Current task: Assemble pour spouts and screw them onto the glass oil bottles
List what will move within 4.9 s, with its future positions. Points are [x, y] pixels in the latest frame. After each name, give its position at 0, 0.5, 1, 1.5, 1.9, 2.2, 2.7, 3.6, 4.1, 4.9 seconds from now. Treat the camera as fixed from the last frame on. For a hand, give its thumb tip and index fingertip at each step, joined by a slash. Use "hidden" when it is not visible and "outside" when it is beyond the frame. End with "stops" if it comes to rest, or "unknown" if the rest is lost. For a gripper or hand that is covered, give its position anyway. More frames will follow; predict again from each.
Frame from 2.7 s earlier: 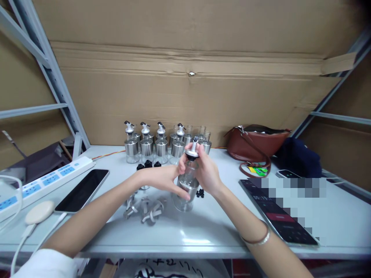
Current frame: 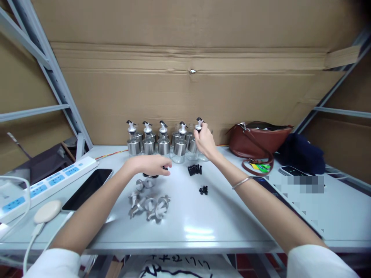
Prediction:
silver spout body: [149, 183] [149, 183] [149, 183] [149, 183] [150, 184] [175, 165] [179, 162] [179, 167] [182, 169] [182, 173]
left hand: [169, 173]/[170, 171] [153, 161]/[154, 160] [148, 156]/[155, 159] [149, 174]/[160, 176] [151, 177]/[158, 179] [170, 162]/[180, 164] [176, 159]/[178, 160] [181, 181]/[180, 174] [183, 184]/[185, 176] [184, 184]/[185, 178]
right hand: [195, 130]/[197, 125] [195, 138]/[199, 126] [192, 155]/[187, 154] [187, 159]/[183, 161] [187, 159]/[183, 161] [182, 164]/[181, 164] [183, 162]/[181, 160] [184, 165]/[181, 167] [183, 167]/[183, 170] [208, 189]/[206, 188]

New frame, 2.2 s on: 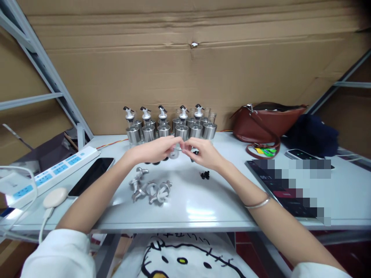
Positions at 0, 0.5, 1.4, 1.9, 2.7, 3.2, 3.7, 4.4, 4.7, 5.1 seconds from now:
silver spout body: [175, 151] [179, 148] [180, 153] [182, 155] [183, 159] [185, 159] stops
small black spout plug: hidden hidden hidden hidden [206, 171] [193, 152] [191, 155] hidden hidden hidden
left hand: [170, 149]/[181, 151] [176, 145]/[178, 146] [182, 167]/[181, 160] [184, 170]/[185, 162] [184, 170]/[186, 163] [186, 172]/[187, 165] [187, 175]/[190, 166] stops
right hand: [183, 150]/[182, 151] [183, 148]/[182, 146] [185, 151]/[182, 153] [183, 153]/[183, 156] [210, 174]/[208, 173] [195, 153]/[193, 152] [193, 151]/[196, 155] [193, 158]/[179, 156] [192, 158]/[180, 159] [193, 159]/[183, 159]

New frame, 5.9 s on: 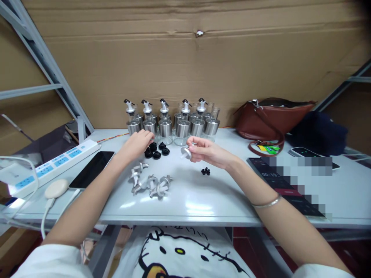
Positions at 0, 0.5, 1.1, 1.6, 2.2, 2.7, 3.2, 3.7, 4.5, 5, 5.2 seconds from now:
silver spout body: [187, 152] [187, 151] [188, 150] [190, 146] [191, 152] [193, 159] [193, 162] [192, 165] [187, 152] [183, 152] [179, 149]
black ribbed spout stopper: hidden hidden hidden [181, 150] [186, 153] [187, 160] [188, 162] [187, 164] [185, 155] [182, 155] [178, 152]
left hand: [152, 141]/[152, 142] [153, 144]/[152, 144] [154, 145]/[155, 143] [184, 154]/[180, 147] [185, 155]/[180, 149] [189, 163]/[183, 159] [191, 165]/[183, 161] [191, 169]/[184, 164] [181, 158]/[180, 153] [182, 159]/[174, 151] [180, 155]/[170, 146]
right hand: [188, 149]/[192, 148] [189, 147]/[191, 147] [189, 145]/[193, 145] [190, 149]/[201, 147] [193, 153]/[202, 149] [193, 162]/[202, 156] [194, 168]/[202, 160] [193, 171]/[202, 161] [189, 151]/[185, 150] [184, 149]/[183, 148] [183, 150]/[183, 149]

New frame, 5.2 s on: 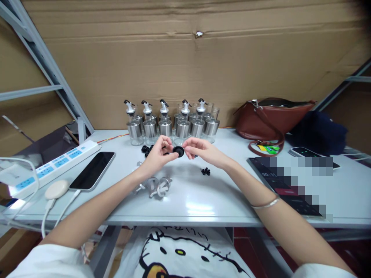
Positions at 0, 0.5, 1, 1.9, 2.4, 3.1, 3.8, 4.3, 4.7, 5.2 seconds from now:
silver spout body: [179, 149] [181, 151] [181, 151] [181, 152] [181, 152] [180, 155] [179, 145] [179, 145] [179, 145] [186, 157]
black ribbed spout stopper: [178, 152] [180, 154] [180, 154] [181, 156] [181, 156] [180, 158] [179, 152] [179, 152] [179, 152] [184, 168]
left hand: [180, 155]/[170, 146] [181, 157]/[174, 147] [182, 159]/[176, 148] [181, 161]/[176, 148] [180, 163]/[175, 147] [177, 163]/[169, 152] [176, 156]/[175, 146] [182, 157]/[185, 146] [180, 156]/[184, 147] [183, 167]/[191, 166]
right hand: [183, 150]/[183, 149] [180, 158]/[178, 151] [183, 160]/[179, 151] [184, 162]/[179, 152] [186, 163]/[181, 155] [185, 165]/[184, 160] [182, 157]/[185, 153] [181, 155]/[187, 153] [190, 142]/[187, 145] [207, 147]/[204, 148]

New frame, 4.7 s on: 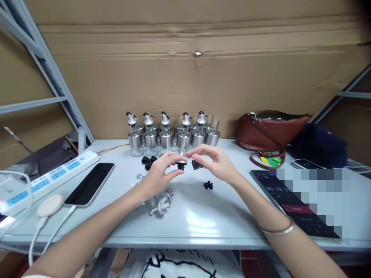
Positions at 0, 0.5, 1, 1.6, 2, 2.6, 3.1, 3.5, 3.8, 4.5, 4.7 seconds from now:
silver spout body: [181, 158] [188, 171] [189, 171] [189, 170] [188, 169] [189, 169] [188, 167] [187, 167] [189, 172] [187, 165] [186, 170]
black ribbed spout stopper: [181, 165] [186, 183] [186, 181] [185, 180] [185, 179] [186, 178] [186, 176] [185, 177] [188, 181] [188, 174] [190, 176]
black spout lever cap: hidden [205, 162] [203, 159] [193, 165] [191, 164] [191, 163] [192, 163] [190, 160] [191, 165] [187, 154] [182, 161]
left hand: [182, 169]/[186, 161] [185, 181]/[193, 180] [182, 178]/[192, 177] [184, 179]/[192, 176] [185, 182]/[189, 175] [185, 179]/[189, 173] [185, 178]/[189, 173] [184, 178]/[190, 173] [185, 184]/[193, 179] [183, 171]/[181, 152] [180, 161]/[178, 164]
right hand: [192, 156]/[189, 158] [208, 159]/[206, 160] [204, 153]/[204, 154] [187, 159]/[190, 163] [187, 157]/[188, 161] [188, 159]/[186, 161] [188, 159]/[188, 159] [190, 160]/[189, 166] [196, 171]/[188, 174] [185, 159]/[186, 167] [182, 166]/[182, 171]

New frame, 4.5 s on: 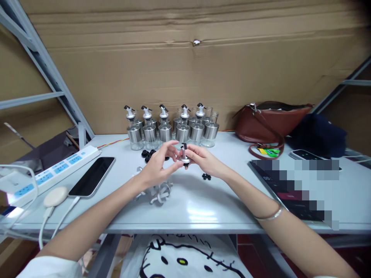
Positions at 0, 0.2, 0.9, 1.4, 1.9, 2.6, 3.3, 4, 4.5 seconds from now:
silver spout body: [185, 157] [184, 161] [234, 107] [232, 100] [200, 118] [188, 137] [199, 151] [198, 159] [200, 163]
black ribbed spout stopper: [186, 165] [188, 167] [229, 112] [228, 107] [200, 130] [187, 148] [196, 162] hidden hidden
black spout lever cap: [184, 146] [180, 153] [243, 100] [238, 92] [203, 100] [190, 126] [203, 133] [204, 141] [206, 145]
glass oil bottle with steel sleeve: [210, 132] [210, 132] [210, 132] [217, 134] [199, 177] [190, 183] [191, 182] [191, 182] [193, 186]
left hand: [181, 163]/[179, 144] [178, 152]/[177, 156] [178, 159]/[177, 159] [175, 157]/[176, 155] [202, 213]/[202, 163] [202, 203]/[196, 175] [204, 204]/[203, 164] [205, 205]/[203, 164] [205, 211]/[201, 162]
right hand: [183, 150]/[184, 159] [180, 157]/[180, 163] [244, 96]/[233, 101] [243, 87]/[228, 97] [202, 103]/[195, 122] [191, 123]/[178, 139] [207, 139]/[186, 156] [206, 150]/[185, 161] [209, 156]/[187, 165]

